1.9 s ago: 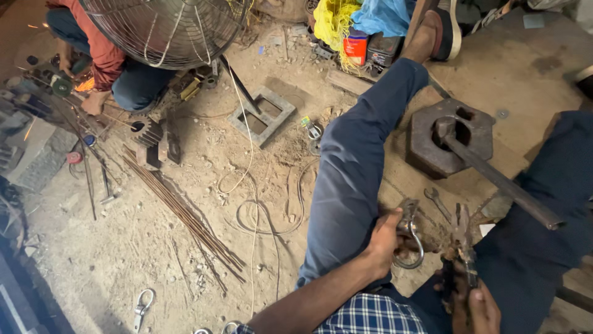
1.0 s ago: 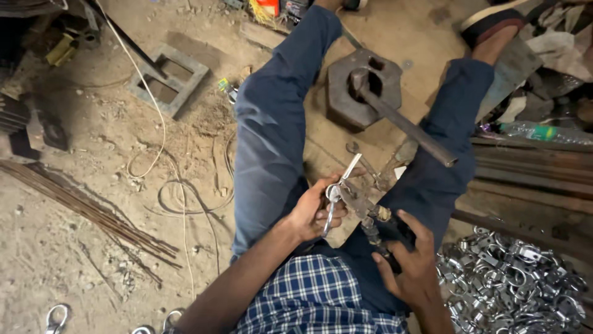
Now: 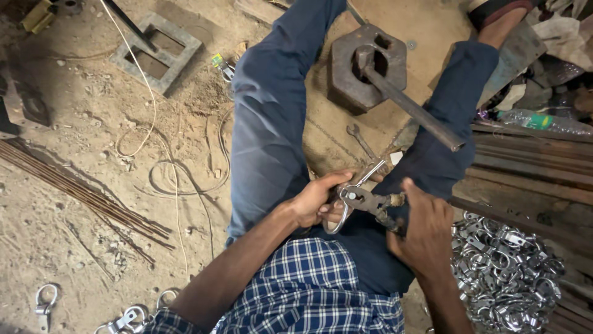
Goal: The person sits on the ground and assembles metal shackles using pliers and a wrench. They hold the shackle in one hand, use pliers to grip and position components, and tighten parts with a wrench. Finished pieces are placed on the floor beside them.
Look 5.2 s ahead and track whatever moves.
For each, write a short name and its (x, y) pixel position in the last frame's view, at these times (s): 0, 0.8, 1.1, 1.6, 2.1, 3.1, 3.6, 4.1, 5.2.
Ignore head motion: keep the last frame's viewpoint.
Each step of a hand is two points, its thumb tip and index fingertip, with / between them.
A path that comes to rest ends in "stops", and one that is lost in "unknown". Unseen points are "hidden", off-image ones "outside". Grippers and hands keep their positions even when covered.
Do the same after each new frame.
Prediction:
shiny metal shackle with flat tab: (350, 197) (343, 201) (341, 191) (356, 172) (359, 148) (359, 140) (332, 135) (341, 137) (326, 140)
black-handled pliers: (376, 204) (371, 204) (365, 198) (356, 204) (343, 198) (337, 185) (320, 176) (327, 179) (309, 170)
small open-ended wrench: (365, 147) (365, 147) (365, 147) (365, 147) (365, 147) (365, 147) (360, 151) (355, 155) (331, 163)
left hand: (349, 176)/(369, 180) (347, 179)/(338, 197) (341, 168)/(337, 188) (307, 152)/(336, 161) (340, 203)/(351, 195) (363, 187)/(370, 192) (342, 177)/(336, 174) (341, 190)/(337, 179) (332, 181)/(339, 173)
right hand: (394, 216)/(404, 184) (386, 223)/(388, 190) (380, 215)/(384, 187) (353, 226)/(350, 202) (359, 220)/(333, 211) (340, 222)/(333, 212) (377, 151)/(386, 138) (377, 167)/(381, 161) (345, 176)/(354, 174)

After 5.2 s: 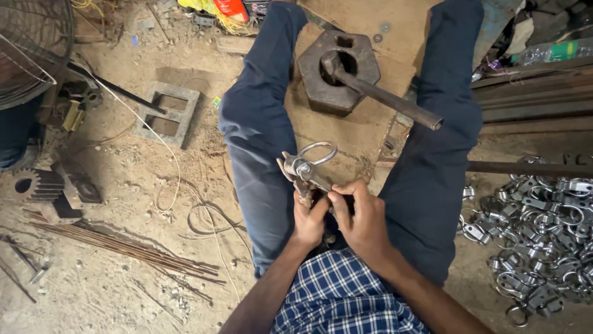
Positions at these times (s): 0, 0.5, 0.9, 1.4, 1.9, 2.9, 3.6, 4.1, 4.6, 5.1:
shiny metal shackle with flat tab: (304, 165) (299, 140) (299, 140) (304, 145) (331, 174) (318, 164) (310, 175) (319, 170) (322, 174) (314, 195)
black-handled pliers: (304, 193) (300, 181) (287, 181) (280, 211) (300, 202) (333, 200) (329, 199) (328, 199) (326, 197) (330, 210)
small open-ended wrench: (320, 183) (354, 152) (329, 140) stops
left hand: (329, 198)/(333, 189) (318, 195)/(315, 185) (305, 202)/(300, 155) (294, 247)/(293, 181) (308, 241)/(316, 182) (331, 238)/(354, 197) (330, 233)/(334, 202) (327, 227)/(325, 191) (331, 235)/(331, 192) (333, 242)/(342, 201)
right hand: (332, 194)/(341, 189) (359, 168)/(361, 151) (329, 162)/(317, 135) (310, 150)/(319, 131) (362, 165)/(352, 159) (347, 163)/(349, 148) (337, 173)/(341, 156) (346, 167)/(350, 150) (349, 173)/(354, 157) (349, 190)/(352, 175)

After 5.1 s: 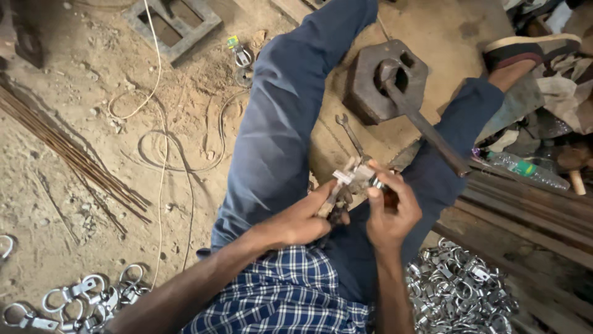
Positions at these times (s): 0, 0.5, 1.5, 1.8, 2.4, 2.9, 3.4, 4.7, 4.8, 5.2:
shiny metal shackle with flat tab: (359, 175) (361, 246) (361, 189) (381, 180) (336, 150) (331, 149) (329, 153) (359, 127) stops
black-handled pliers: (335, 195) (338, 234) (336, 195) (348, 184) (319, 181) (314, 179) (313, 182) (334, 166) (330, 167) (347, 158)
small open-ended wrench: (352, 136) (352, 136) (352, 136) (352, 136) (352, 136) (395, 150) (350, 163) (377, 133) (380, 128) (371, 130)
left hand: (327, 226)/(349, 192) (338, 264)/(351, 228) (354, 228)/(352, 211) (359, 214)/(362, 191) (335, 201)/(332, 191) (332, 199)/(331, 184) (333, 201)/(330, 189) (352, 170)/(346, 170) (342, 174)/(339, 175) (352, 163)/(342, 153)
right hand: (371, 185)/(378, 173) (362, 250)/(370, 258) (372, 194)/(382, 176) (383, 183)/(406, 161) (365, 162)/(377, 139) (392, 175)/(396, 158) (366, 201)/(365, 170) (384, 149)/(383, 135) (388, 146)/(386, 133) (372, 174)/(380, 160)

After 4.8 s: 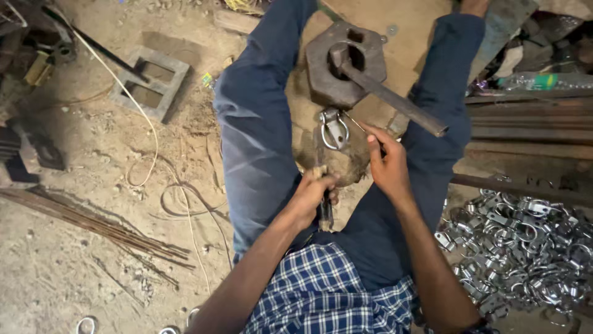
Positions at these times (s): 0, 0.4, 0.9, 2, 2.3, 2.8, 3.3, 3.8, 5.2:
shiny metal shackle with flat tab: (334, 128) (334, 128) (336, 126) (339, 148) (335, 148) (333, 151) (335, 149) (339, 148) (354, 159)
black-handled pliers: (323, 176) (333, 163) (387, 173) (367, 153) (361, 159) (358, 159) (359, 156) (365, 159) (386, 165)
small open-ended wrench: (356, 123) (373, 140) stops
left hand: (337, 179)/(334, 181) (340, 166)/(334, 157) (347, 135)/(321, 125) (339, 152)/(337, 146) (337, 153)/(337, 148) (340, 152)/(334, 153) (340, 149)/(336, 147) (343, 150)/(340, 142) (356, 162)/(362, 132)
right hand: (368, 138)/(364, 126) (358, 172)/(361, 155) (376, 196)/(383, 176) (384, 191)/(385, 160) (380, 187)/(378, 165) (364, 192)/(367, 168) (366, 198)/(367, 165) (367, 205)/(388, 155) (396, 193)/(414, 158)

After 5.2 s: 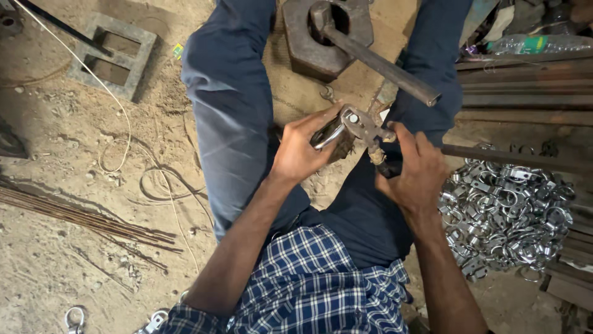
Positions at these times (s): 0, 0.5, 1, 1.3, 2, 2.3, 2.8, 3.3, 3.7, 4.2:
shiny metal shackle with flat tab: (334, 132) (318, 130) (319, 124) (314, 124) (297, 120) (288, 117) (282, 113) (262, 117) (285, 130) (287, 129)
black-handled pliers: (370, 135) (345, 142) (337, 158) (333, 161) (321, 155) (311, 152) (305, 149) (291, 153) (296, 164) (296, 166)
small open-ended wrench: (330, 96) (330, 96) (330, 96) (330, 96) (330, 96) (330, 96) (330, 96) (330, 96) (344, 110) (325, 136)
left hand: (337, 134)/(341, 100) (331, 162)/(337, 132) (349, 164)/(353, 162) (351, 168)/(353, 168) (337, 162)/(335, 158) (329, 158)/(324, 147) (325, 148)/(324, 138) (311, 147)/(309, 143) (316, 164)/(310, 166) (318, 166)/(311, 164)
right hand: (381, 164)/(399, 125) (348, 185)/(361, 126) (336, 194)/(323, 174) (331, 185)/(327, 167) (318, 196)/(350, 138) (346, 169)/(358, 135) (341, 154)/(305, 186) (349, 145)/(355, 132) (359, 130)/(358, 111) (350, 163)/(342, 134)

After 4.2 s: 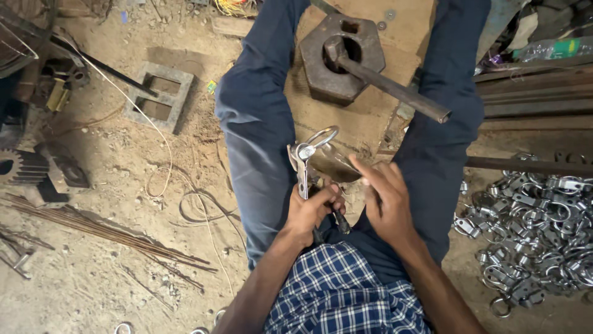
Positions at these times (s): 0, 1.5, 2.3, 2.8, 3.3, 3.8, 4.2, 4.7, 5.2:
shiny metal shackle with flat tab: (306, 153) (309, 155) (307, 155) (311, 149) (341, 168) (363, 176) (373, 162) (366, 160) (359, 153)
black-handled pliers: (315, 187) (315, 187) (313, 187) (322, 183) (330, 174) (344, 201) (347, 199) (347, 197) (343, 187)
small open-ended wrench: (340, 159) (329, 163) (326, 167) (342, 147) (367, 156) (382, 153) (390, 149) (354, 166) (350, 158)
left hand: (335, 186)/(329, 185) (335, 187)/(331, 192) (331, 187)/(332, 182) (337, 175)/(336, 180) (353, 202)/(351, 192) (348, 240)/(361, 206) (345, 244)/(359, 190) (341, 236)/(360, 190) (344, 217)/(351, 186)
right hand: (365, 182)/(355, 156) (347, 184)/(337, 159) (343, 184)/(335, 162) (368, 177)/(365, 159) (370, 157)/(364, 172) (370, 175)/(368, 174) (380, 168)/(380, 157) (365, 175)/(380, 164) (364, 163)/(370, 154)

